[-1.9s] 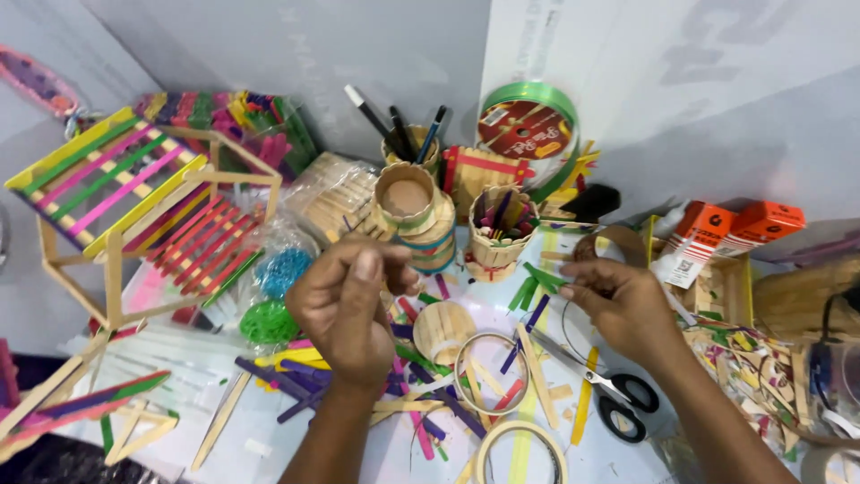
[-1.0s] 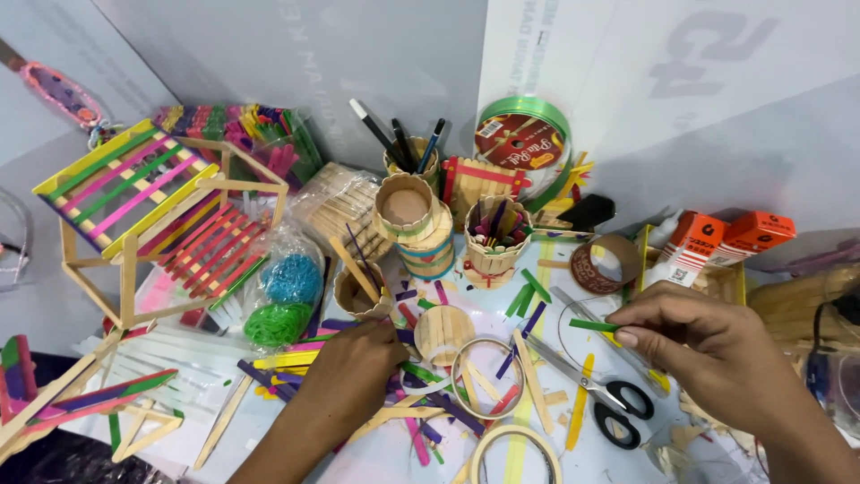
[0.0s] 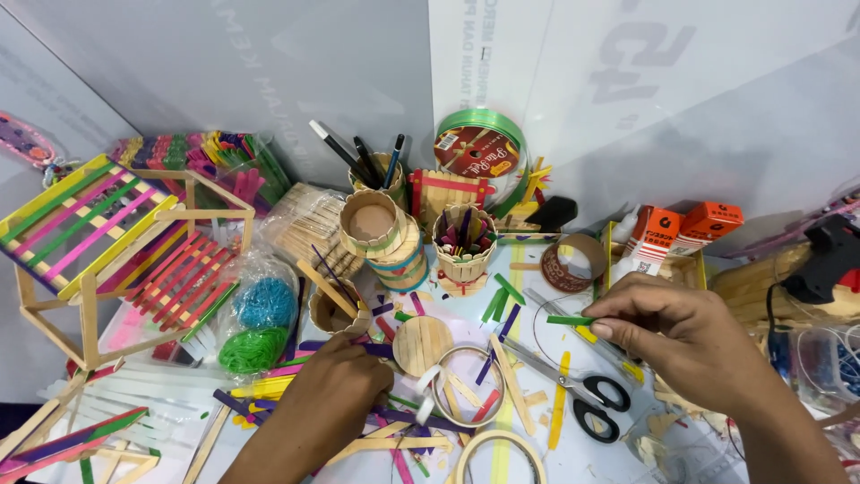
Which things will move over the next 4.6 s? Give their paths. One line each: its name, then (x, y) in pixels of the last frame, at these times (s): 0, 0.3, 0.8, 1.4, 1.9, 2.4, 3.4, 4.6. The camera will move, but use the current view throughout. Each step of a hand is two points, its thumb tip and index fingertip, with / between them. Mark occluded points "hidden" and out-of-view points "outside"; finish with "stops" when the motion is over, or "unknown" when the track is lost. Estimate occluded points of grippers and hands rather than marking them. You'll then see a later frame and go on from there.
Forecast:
short green craft stick piece: (571, 320) (574, 318) (500, 400) (528, 359) (524, 341) (535, 323) (534, 329) (535, 319)
long green craft stick: (400, 401) (406, 402) (429, 380) (489, 348) (513, 346) (536, 327) (532, 335) (533, 324)
left hand: (359, 386)/(362, 406) (374, 390)/(372, 395) (391, 384)/(386, 378) (384, 387)/(379, 375) (542, 361)/(538, 338) (521, 336)/(536, 349) (510, 346)/(535, 341) (514, 337)/(531, 337)
right hand: (603, 327)/(585, 319) (602, 327)/(587, 318) (520, 389)/(509, 392) (546, 342)/(539, 350) (547, 337)/(543, 345) (546, 333)/(527, 309) (561, 321)/(551, 307) (549, 327)/(547, 300)

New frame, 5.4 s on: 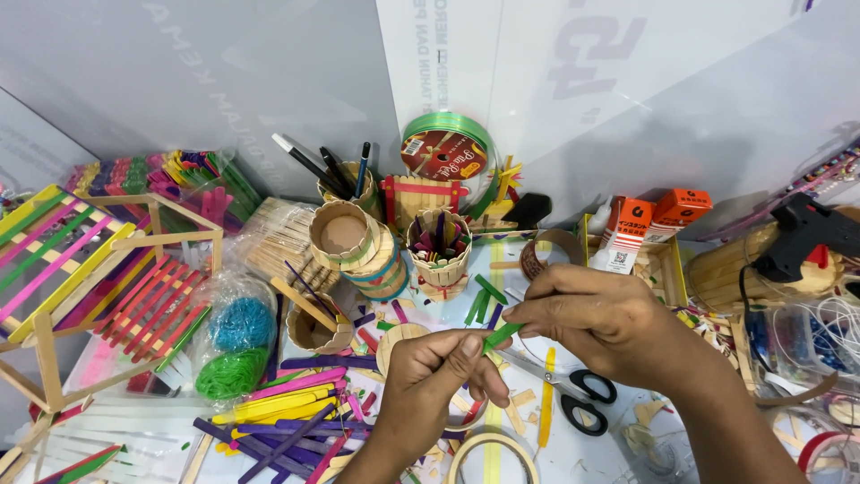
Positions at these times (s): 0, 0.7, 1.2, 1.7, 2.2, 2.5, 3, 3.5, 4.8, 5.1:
short green craft stick piece: (501, 335) (513, 331) (511, 329) (510, 334) (506, 322) (497, 320) (492, 317) (492, 321) (496, 332) (479, 325)
long green craft stick: (488, 343) (496, 344) (494, 344) (497, 344) (487, 340) (475, 343) (477, 336) (485, 337) (491, 378) (473, 370)
left hand: (480, 337)/(510, 347) (496, 348)/(501, 368) (493, 346)/(501, 371) (496, 348)/(501, 367) (487, 343)/(497, 356) (483, 342)/(492, 352) (479, 341)/(490, 339) (487, 348)/(496, 334) (502, 355)/(508, 363) (487, 343)/(493, 344)
right hand: (527, 326)/(510, 317) (529, 342)/(508, 307) (528, 336)/(512, 309) (525, 333)/(510, 319) (523, 323)/(505, 288) (499, 314)/(493, 320) (502, 314)/(483, 308) (491, 324)/(499, 343) (497, 336)/(504, 353) (518, 329)/(498, 311)

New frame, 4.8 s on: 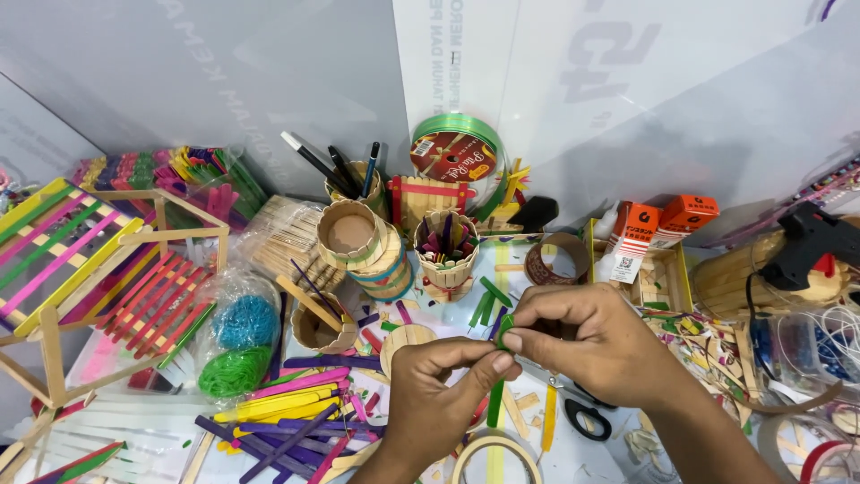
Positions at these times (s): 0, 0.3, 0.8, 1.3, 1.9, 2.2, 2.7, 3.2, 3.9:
short green craft stick piece: (504, 333) (487, 326) (472, 319) (475, 320) (515, 347) (517, 351) (516, 351) (517, 352) (513, 362)
long green craft stick: (499, 379) (481, 372) (466, 362) (469, 363) (503, 390) (505, 394) (503, 396) (504, 396) (491, 396)
black-handled scissors: (556, 383) (556, 383) (557, 385) (585, 378) (535, 381) (537, 379) (536, 380) (536, 377) (577, 358)
left hand: (510, 356)/(516, 364) (495, 345)/(500, 346) (478, 339)/(484, 340) (480, 341)/(485, 342) (519, 368)/(523, 383) (521, 370)/(525, 389) (519, 371)/(525, 388) (522, 372)/(525, 387) (513, 382)/(511, 391)
right hand: (505, 337)/(511, 355) (526, 331)/(506, 313) (606, 428)/(570, 378) (615, 420)/(587, 379) (542, 435)/(526, 386) (540, 435)/(532, 380) (535, 433)/(533, 382) (533, 433)/(535, 378) (567, 406)/(564, 353)

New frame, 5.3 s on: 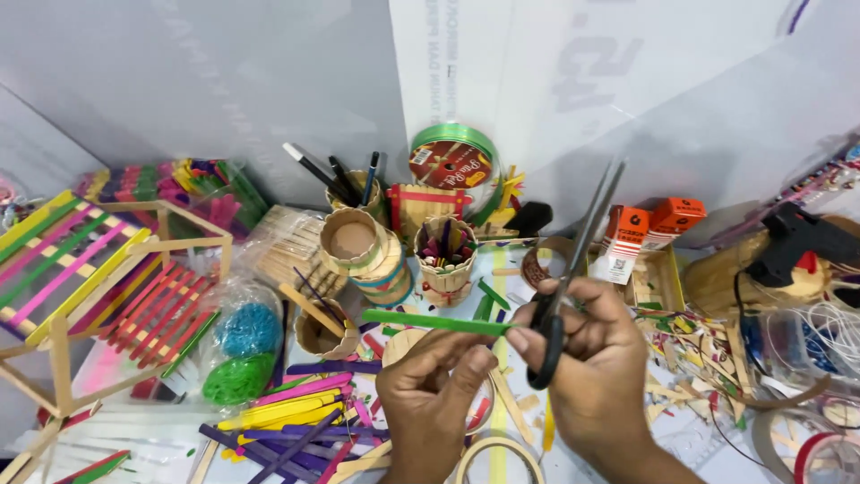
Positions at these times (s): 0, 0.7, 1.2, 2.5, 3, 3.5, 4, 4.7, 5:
short green craft stick piece: (484, 328) (465, 340) (476, 341) (473, 342) (483, 348) (494, 354) (500, 361) (494, 395) (494, 397)
long green craft stick: (437, 321) (413, 320) (425, 320) (423, 319) (431, 321) (466, 329) (491, 316) (516, 360) (518, 363)
black-handled scissors: (563, 286) (526, 377) (520, 383) (519, 384) (542, 351) (540, 332) (548, 332) (548, 394) (543, 394)
left hand: (489, 349)/(491, 337) (447, 330)/(456, 346) (458, 330)/(464, 346) (458, 333)/(464, 348) (467, 338)/(472, 346) (505, 355)/(492, 374) (500, 351)/(498, 340) (509, 387)/(505, 382) (509, 389)/(504, 386)
right hand: (511, 336)/(546, 292) (520, 423)/(514, 380) (516, 433)/(508, 391) (513, 436)/(508, 386) (529, 406)/(528, 360) (519, 383)/(532, 330) (512, 383)/(531, 334) (563, 441)/(543, 414) (554, 434)/(534, 409)

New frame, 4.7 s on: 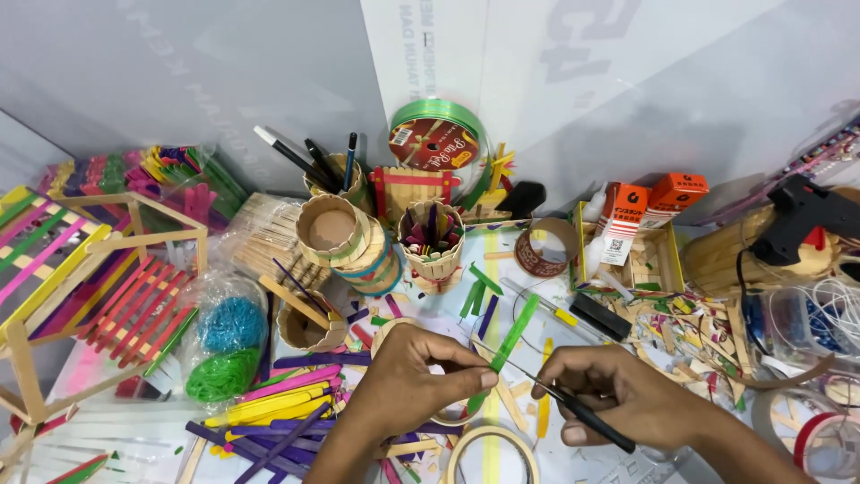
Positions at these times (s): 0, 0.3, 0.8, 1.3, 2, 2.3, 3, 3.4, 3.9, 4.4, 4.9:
short green craft stick piece: (484, 386) (483, 388) (482, 390) (481, 390) (482, 388) (463, 348) (461, 338) (496, 360) (533, 330) (537, 326) (538, 338)
long green craft stick: (507, 348) (509, 351) (508, 351) (505, 351) (435, 303) stops
black-handled scissors: (540, 382) (535, 382) (533, 384) (536, 383) (532, 380) (545, 343) (546, 372) (554, 382) stops
pointed green craft stick tip: hidden hidden hidden hidden (492, 370) (465, 344) (466, 331) (492, 367) (500, 312) (496, 303) (496, 303)
left hand: (498, 377)/(495, 372) (499, 379)/(494, 375) (498, 381)/(495, 379) (497, 379)/(494, 377) (495, 378)/(492, 376) (466, 331)/(471, 331) (468, 325)/(470, 320) (507, 371)/(503, 363) (486, 318)/(494, 304) (417, 314)/(412, 321) (415, 315)/(416, 323)
right hand: (555, 431)/(535, 401) (546, 423)/(526, 397) (550, 424)/(527, 398) (549, 424)/(525, 395) (543, 426)/(526, 395) (548, 389)/(538, 348) (559, 379)/(564, 364) (510, 373)/(499, 364) (551, 343)/(551, 328) (552, 338)/(556, 326) (556, 341)/(559, 340)

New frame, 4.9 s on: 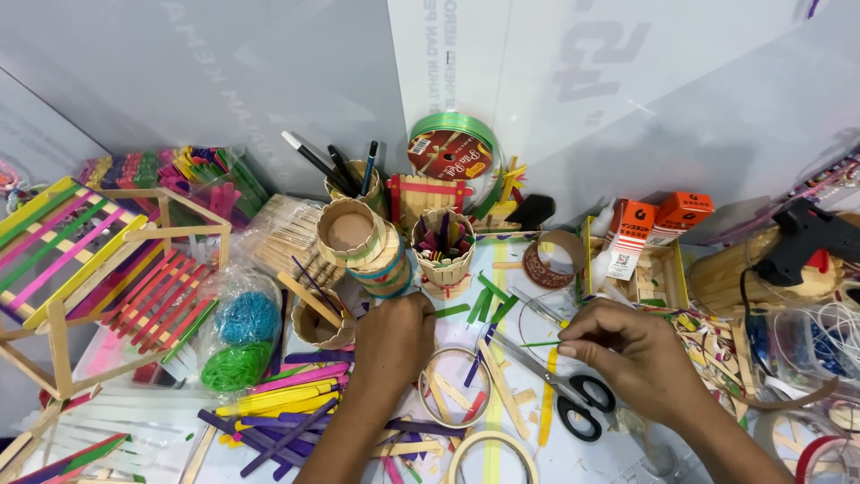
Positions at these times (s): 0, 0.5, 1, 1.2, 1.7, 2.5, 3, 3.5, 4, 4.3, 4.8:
short green craft stick piece: (544, 344) (547, 325) (540, 319) (525, 315) (512, 314) (514, 318) (513, 320) (513, 321) (514, 321) (517, 311) (529, 335)
long green craft stick: (447, 312) (449, 315) (489, 311) (504, 307) (509, 309) (516, 310) (516, 312) (515, 314) (516, 314) (519, 306) (531, 329)
left hand: (424, 318)/(424, 326) (424, 321)/(426, 321) (475, 327)/(467, 327) (496, 333)/(497, 313) (510, 343)/(506, 320) (514, 353)/(514, 316) (512, 353)/(512, 314) (511, 348)/(512, 314) (508, 347)/(510, 314) (516, 348)/(513, 317) (527, 364)/(525, 345)
right hand: (561, 347)/(564, 347) (568, 335)/(569, 337) (541, 342)/(548, 338) (522, 339)/(526, 339) (513, 332)/(520, 336) (516, 320)/(517, 279) (515, 326)/(520, 285) (513, 330)/(519, 288) (513, 332)/(520, 289) (513, 336)/(534, 282) (531, 340)/(516, 332)

